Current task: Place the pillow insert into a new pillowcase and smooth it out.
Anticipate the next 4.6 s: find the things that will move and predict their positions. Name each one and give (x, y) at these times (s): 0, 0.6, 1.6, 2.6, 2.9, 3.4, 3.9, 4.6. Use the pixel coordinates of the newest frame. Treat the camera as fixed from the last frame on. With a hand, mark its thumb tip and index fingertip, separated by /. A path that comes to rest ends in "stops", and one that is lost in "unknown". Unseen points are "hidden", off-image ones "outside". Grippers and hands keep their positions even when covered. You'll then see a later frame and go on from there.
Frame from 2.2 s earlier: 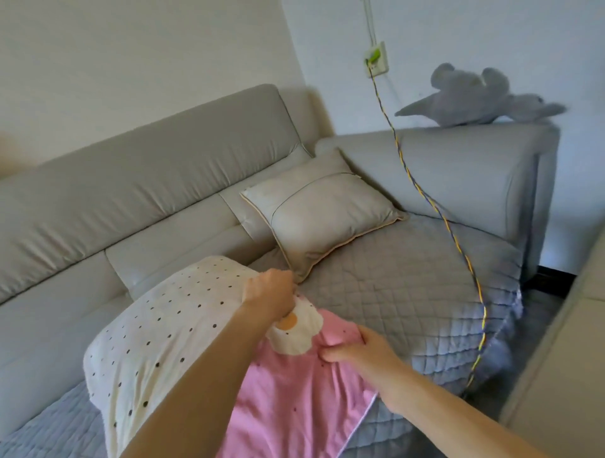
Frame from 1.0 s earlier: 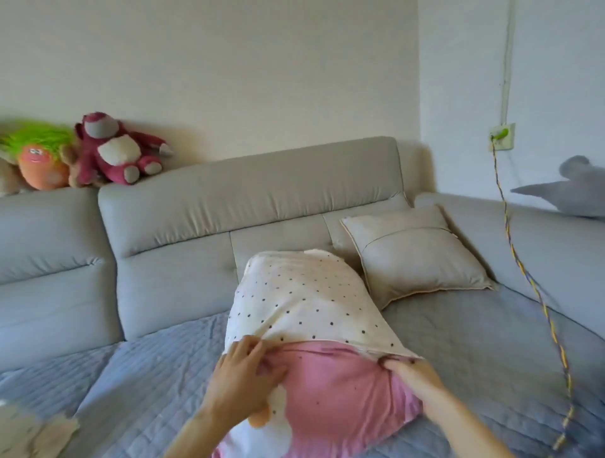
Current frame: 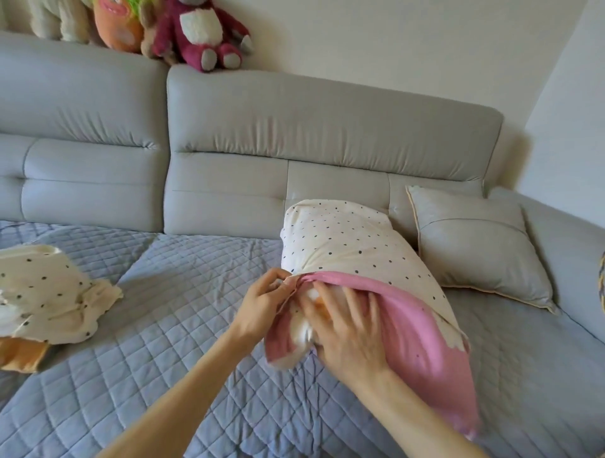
white polka-dot pillowcase: (352, 247) (367, 264) (359, 274) (340, 275) (359, 265) (312, 208) (400, 189) (362, 281)
pink flower-print pillow insert: (392, 340) (446, 349) (434, 379) (437, 325) (422, 329) (363, 314) (380, 325) (395, 384)
left hand: (294, 279)/(295, 291) (352, 345)/(335, 339) (479, 316)/(470, 315) (405, 188)/(390, 203) (492, 154)/(478, 180) (379, 221)/(377, 238) outside (325, 368)/(320, 362)
right hand: (315, 334)/(301, 296) (351, 341)/(362, 305) (472, 371)/(474, 371) (414, 321)/(487, 275) (435, 274)/(460, 231) (358, 289)/(403, 259) (405, 212)/(419, 197) (469, 362)/(505, 357)

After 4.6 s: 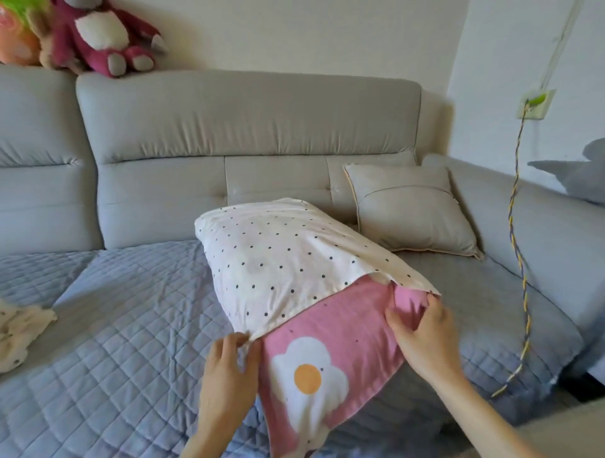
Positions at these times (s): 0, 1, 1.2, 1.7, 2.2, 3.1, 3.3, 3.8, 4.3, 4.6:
white polka-dot pillowcase: (284, 257) (275, 224) (263, 257) (263, 260) (255, 266) (286, 248) (278, 246) (304, 257) (282, 265) (280, 270)
pink flower-print pillow insert: (326, 345) (327, 305) (311, 326) (288, 342) (321, 333) (293, 294) (296, 267) (331, 351) (328, 357) (335, 346)
left hand: (257, 344)/(252, 339) (251, 235)/(238, 254) (197, 353)/(191, 356) (228, 327)/(225, 297) (334, 287)/(341, 276) (412, 149)/(402, 174) (371, 144)/(370, 155) (350, 376)/(330, 317) (211, 293)/(221, 289) (282, 366)/(263, 317)
right hand: (383, 311)/(419, 301) (253, 256)/(252, 246) (211, 331)/(221, 325) (338, 330)/(368, 326) (384, 297)/(374, 304) (294, 217)/(312, 192) (318, 225)/(340, 201) (396, 306)/(400, 300) (376, 275)/(363, 242) (379, 251)/(368, 252)

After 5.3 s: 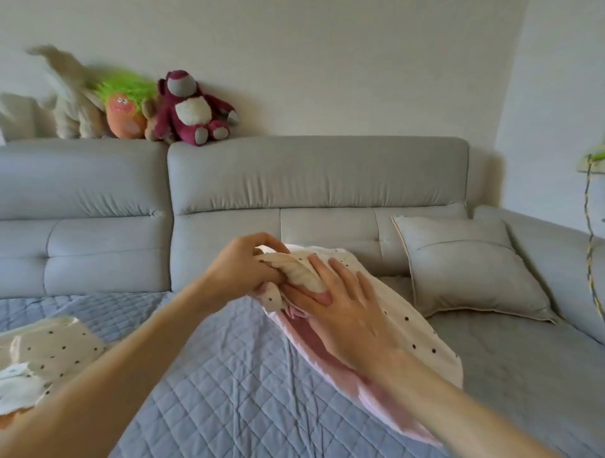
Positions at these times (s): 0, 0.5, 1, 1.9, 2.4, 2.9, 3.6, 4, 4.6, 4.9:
white polka-dot pillowcase: (383, 307) (352, 317) (314, 358) (319, 376) (327, 394) (306, 318) (292, 287) (298, 281) (312, 330) (317, 343)
pink flower-print pillow insert: (307, 335) (269, 344) (303, 451) outside hidden hidden hidden hidden hidden hidden
left hand: (285, 279)/(287, 258) (251, 329)/(254, 306) (218, 407)/(224, 404) outside (291, 330)/(286, 322) (266, 260)/(249, 271) (236, 230)/(229, 231) (245, 221)/(228, 222) (276, 282)/(238, 287) (270, 312)/(270, 307)
right hand: (298, 313)/(287, 286) (266, 349)/(257, 320) (403, 457)/(410, 397) outside (374, 330)/(380, 321) (318, 258)/(331, 257) (331, 227)/(337, 228) (348, 220)/(356, 217) (333, 280)/(344, 272) (354, 311)/(351, 306)

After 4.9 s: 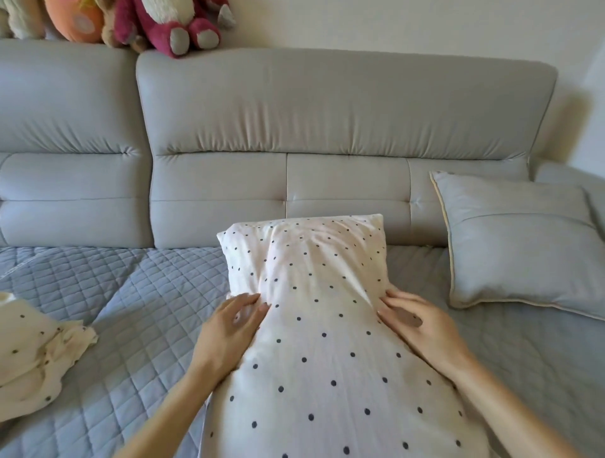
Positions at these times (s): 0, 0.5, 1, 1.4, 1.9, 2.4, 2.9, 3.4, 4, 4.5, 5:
white polka-dot pillowcase: (326, 349) (334, 389) (335, 403) (371, 346) (363, 301) (378, 330) (374, 350) (438, 339) (449, 299) (425, 296) (430, 332)
pink flower-print pillow insert: hidden hidden hidden hidden hidden hidden hidden (480, 416) (456, 334) (439, 347) (446, 426)
left hand: (265, 305)/(265, 296) (265, 323)/(266, 328) (247, 364)/(237, 344) (249, 244)/(256, 233) (300, 295)/(283, 274) (277, 356)/(268, 371) outside/(348, 437) (457, 394)/(494, 348) (440, 283)/(490, 262) (440, 310)/(492, 292) (429, 367)/(468, 341)
right hand: (380, 311)/(376, 301) (416, 291)/(411, 299) (408, 383)/(414, 340) (495, 298)/(487, 283) (435, 308)/(447, 302) (537, 371)/(539, 407) outside (601, 448)/(577, 409) (567, 444)/outside (365, 383)/(366, 343) outside

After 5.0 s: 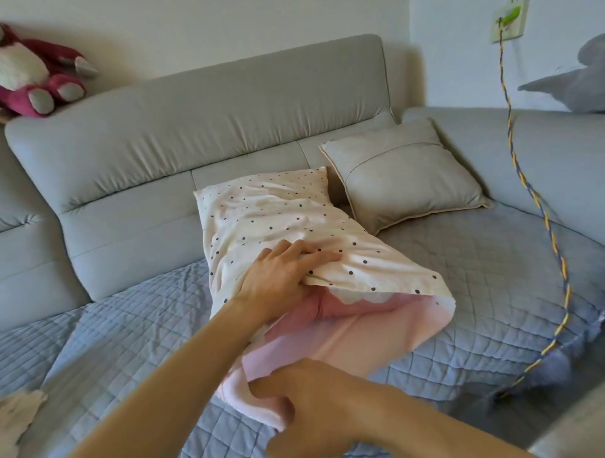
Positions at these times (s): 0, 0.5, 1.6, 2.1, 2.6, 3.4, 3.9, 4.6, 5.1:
white polka-dot pillowcase: (298, 250) (299, 283) (302, 291) (297, 294) (301, 293) (304, 294) (290, 296) (275, 281) (291, 298)
pink flower-print pillow insert: (321, 307) (282, 375) hidden hidden hidden (238, 418) hidden hidden (372, 371)
left hand: (318, 280)/(337, 249) (268, 355)/(292, 305) (250, 402)/(249, 339) (245, 392)/(233, 331) (223, 410)/(223, 331) (220, 403)/(210, 402) (197, 393)/(194, 407) (189, 364)/(192, 360) (265, 437)/(274, 376)
right hand: (262, 434)/(270, 418) (303, 384)/(340, 399) (237, 452)/(250, 423) outside/(202, 434) (251, 400)/(232, 395) (272, 442)/(269, 438) (322, 395)/(329, 400) (314, 314)/(316, 310) (367, 437)/(370, 426)

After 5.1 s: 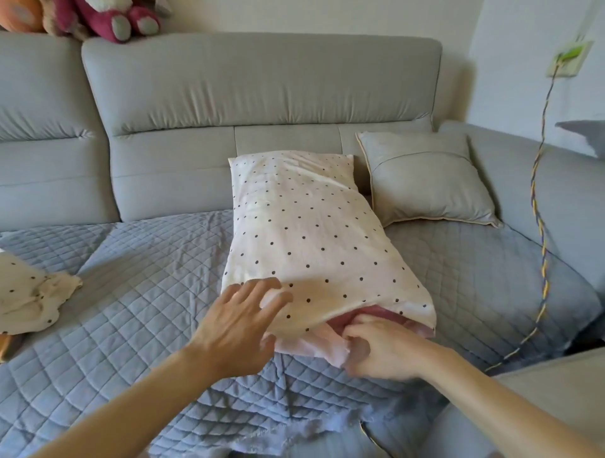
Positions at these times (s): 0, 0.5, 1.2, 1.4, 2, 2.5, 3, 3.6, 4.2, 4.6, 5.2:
white polka-dot pillowcase: (312, 246) (308, 237) (308, 234) (308, 224) (309, 223) (310, 226) (311, 225) (316, 224) (311, 236) (315, 236) (304, 247)
pink flower-print pillow insert: (364, 316) (381, 307) (400, 297) (385, 275) (372, 275) (373, 286) (392, 284) (357, 277) hidden hidden hidden
left hand: (268, 343)/(285, 301) (384, 301)/(381, 282) (391, 296)/(391, 276) (373, 270)/(385, 256) (361, 258)/(377, 250) (365, 281)/(383, 262) (385, 284)/(390, 268) (377, 251)/(378, 249) (231, 311)/(251, 292) (241, 294)/(245, 284) (164, 324)/(162, 330)
right hand: (347, 363)/(351, 358) (437, 334)/(425, 301) (410, 328)/(406, 305) (393, 318)/(394, 306) (371, 319)/(368, 318) (382, 321)/(381, 317) (432, 309)/(437, 297) (392, 299)/(377, 269) (429, 290)/(428, 289) (442, 284)/(442, 274) (454, 306)/(434, 289)

